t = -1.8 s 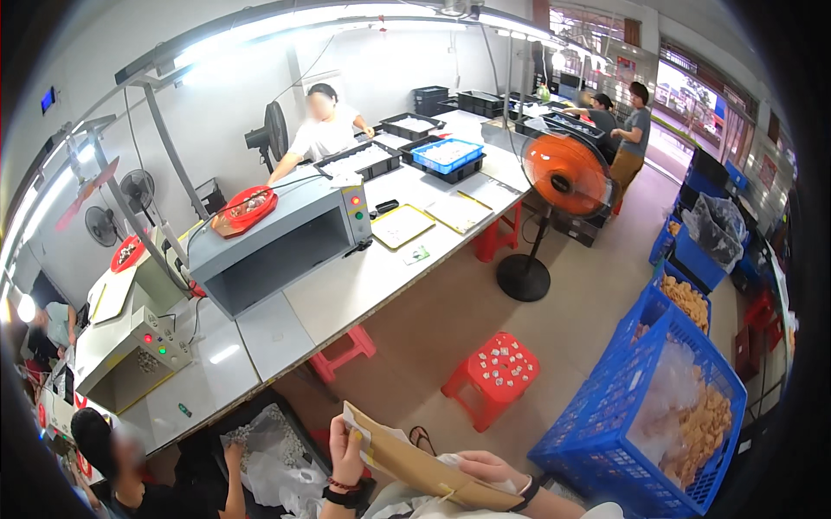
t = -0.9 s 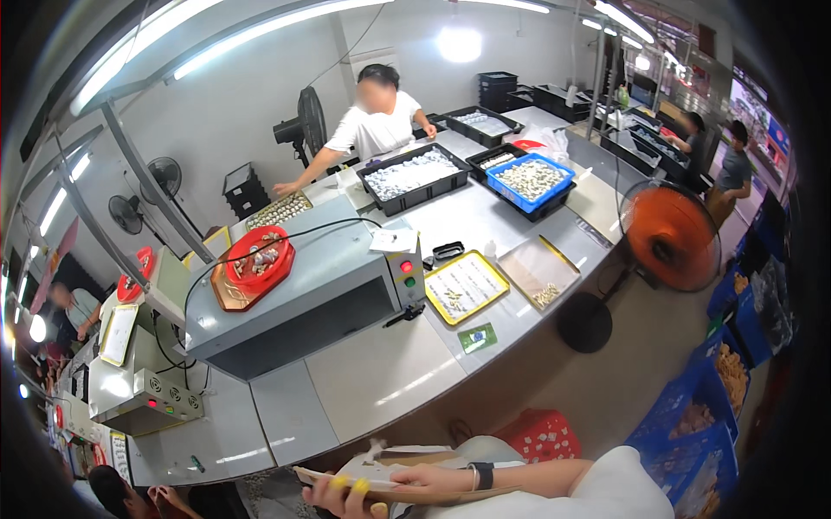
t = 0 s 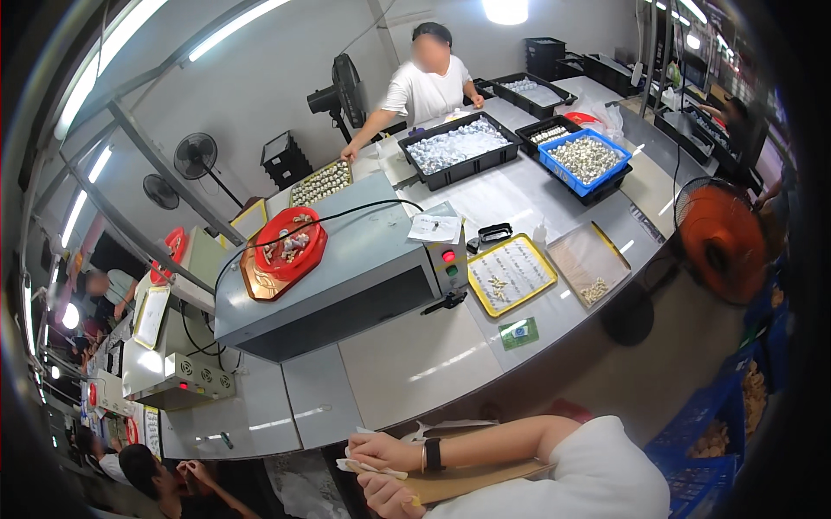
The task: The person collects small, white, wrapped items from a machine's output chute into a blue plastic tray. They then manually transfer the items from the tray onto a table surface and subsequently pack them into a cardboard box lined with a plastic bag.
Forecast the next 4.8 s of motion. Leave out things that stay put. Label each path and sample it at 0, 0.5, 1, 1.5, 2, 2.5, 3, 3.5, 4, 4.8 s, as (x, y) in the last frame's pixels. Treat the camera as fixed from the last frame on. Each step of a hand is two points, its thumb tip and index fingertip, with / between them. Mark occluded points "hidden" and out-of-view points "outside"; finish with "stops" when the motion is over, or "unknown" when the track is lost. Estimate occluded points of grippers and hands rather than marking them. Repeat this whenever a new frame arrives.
brown cardboard sheet: (454, 483) (436, 488) (417, 498) (367, 500) (355, 448) (347, 398) (368, 408) (358, 419) (372, 397) (342, 453)
white paper with yellow tape: (370, 461) (423, 453) (419, 463) (477, 439) (503, 406) (522, 405) (424, 459) (390, 460) (389, 444) (473, 371)
left hand: (391, 495)/(376, 473) (368, 501)/(355, 483) (336, 502)/(324, 489) (262, 504)/(247, 500) (230, 454)/(239, 451) (285, 470)/(293, 462) (322, 480)/(334, 471) (353, 485)/(359, 472) (352, 473)/(365, 465) (297, 516)/(290, 504)
right hand: (352, 459)/(356, 460) (385, 446)/(402, 447) (421, 473)/(425, 461) (496, 432)/(494, 423) (503, 399)/(491, 403) (543, 373)/(543, 383) (419, 439)/(402, 422) (386, 472)/(381, 457) (390, 458)/(390, 447) (504, 315)/(488, 314)

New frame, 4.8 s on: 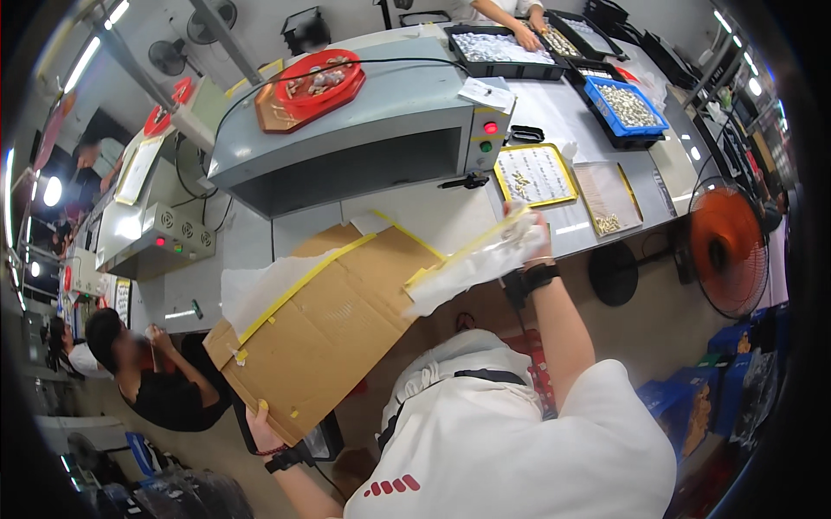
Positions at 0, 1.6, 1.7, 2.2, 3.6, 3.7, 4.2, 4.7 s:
brown cardboard sheet: (327, 324) (323, 324) (327, 320) (310, 324) (327, 320) (335, 318) stops
white paper with yellow tape: (487, 257) (416, 311) (422, 316) (419, 314) (427, 289) (435, 289) (442, 287) (446, 302)
left hand: (265, 401)/(258, 385) (269, 434)/(274, 415) (292, 410)/(305, 392) (273, 420)/(277, 394) (362, 379)/(352, 367) (368, 380)/(359, 368) (385, 373)/(378, 363) (377, 375)/(371, 364)
right hand: (531, 206)/(516, 201) (421, 279)/(425, 273) (423, 279)/(428, 273) (420, 287)/(425, 278) (411, 319)/(413, 299) (403, 328)/(407, 316) (414, 325)/(417, 323) (408, 318)/(404, 310)

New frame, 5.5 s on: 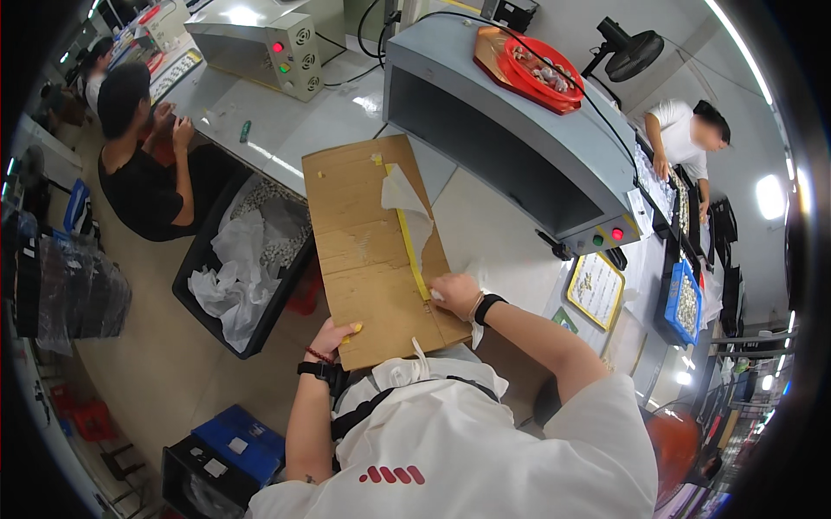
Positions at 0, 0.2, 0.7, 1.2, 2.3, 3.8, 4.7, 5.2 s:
brown cardboard sheet: (379, 253) (374, 249) (346, 249) (348, 242) (343, 291) (423, 210) (411, 207) (411, 207)
white paper with yellow tape: (473, 296) (455, 297) (450, 242) (449, 178) (681, 206) (610, 407) (532, 313) (537, 371)
left hand: (358, 325)/(360, 311) (311, 312)/(336, 300) (304, 349)/(299, 315) (289, 322)/(293, 298) (283, 298)/(285, 289) (328, 223)/(334, 204) (526, 347)/(532, 327) (528, 382)/(546, 358)
right hand: (433, 296)/(438, 291) (439, 262)/(437, 263) (471, 201)/(468, 202) (479, 116)/(473, 120) (771, 229)/(762, 225) (680, 429)/(676, 424) (545, 352)/(536, 326) (562, 362)/(554, 340)

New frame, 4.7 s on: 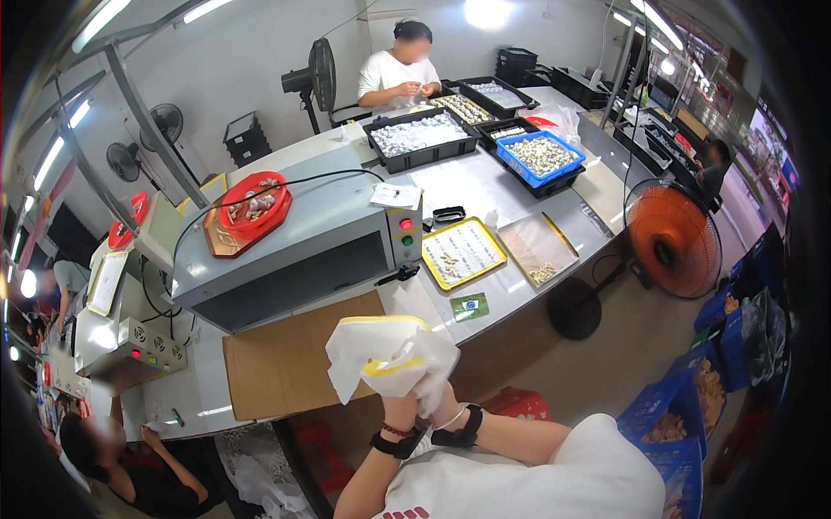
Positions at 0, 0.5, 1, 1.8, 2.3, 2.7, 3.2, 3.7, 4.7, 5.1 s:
white paper with yellow tape: (392, 357) (438, 382) (444, 331) (470, 348) (482, 327) (506, 337) (485, 332) (481, 311) hidden hidden
left hand: (419, 375)/(409, 360) (447, 390)/(436, 367) (485, 399)/(426, 358) (490, 349)/(474, 354) (492, 325)/(464, 301) (513, 333)/(489, 307) (467, 321)/(488, 316) (474, 314)/(478, 314) (380, 353)/(373, 346) (336, 482)/(327, 471)
right hand: (426, 368)/(407, 358) (440, 361)/(423, 353) (439, 350)/(445, 337) (474, 321)/(441, 330) (496, 320)/(474, 321) (507, 310)/(501, 330) (498, 313)/(496, 297) (491, 308)/(486, 291) (414, 374)/(420, 380) (344, 502)/(346, 508)

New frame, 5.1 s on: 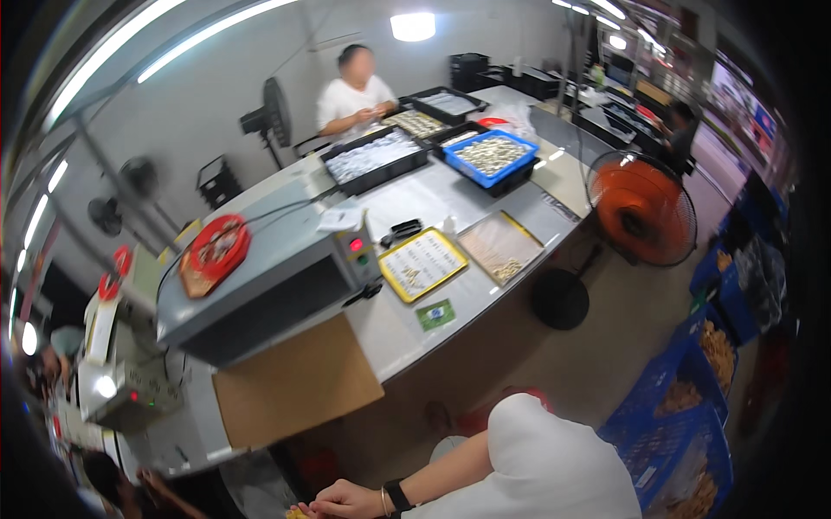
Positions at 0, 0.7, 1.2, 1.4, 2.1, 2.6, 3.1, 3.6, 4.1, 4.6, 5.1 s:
left hand: (313, 495)/(306, 486) outside unknown
right hand: (314, 510)/(320, 517) outside unknown

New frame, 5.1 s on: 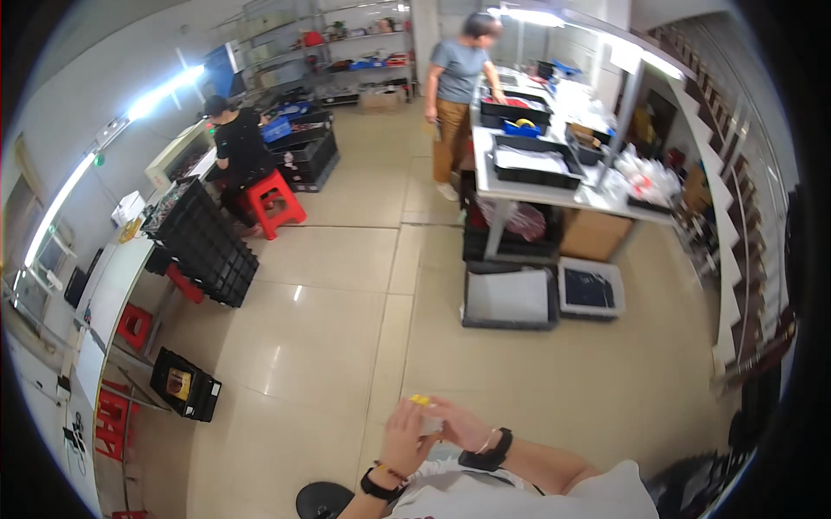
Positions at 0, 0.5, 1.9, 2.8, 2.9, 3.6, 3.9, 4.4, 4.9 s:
white paper with yellow tape: (428, 420) (391, 214) (397, 74) (372, 44) (371, 43) hidden hidden hidden hidden
left hand: (440, 436)/(424, 405) (394, 222)/(382, 197) (353, 98)/(351, 100) (339, 80)/(336, 82) (338, 79)/(336, 81) (342, 78)/(339, 83) (339, 79)/(334, 83) (349, 82)/(348, 87) (339, 88)/(336, 93)
right hand: (430, 408)/(418, 408) (390, 204)/(386, 206) (398, 71)/(400, 72) (371, 45)/(374, 41) (370, 45)/(373, 40) (359, 65)/(360, 64) (346, 69)/(345, 68) (327, 70)/(324, 69) (329, 73)/(326, 72)

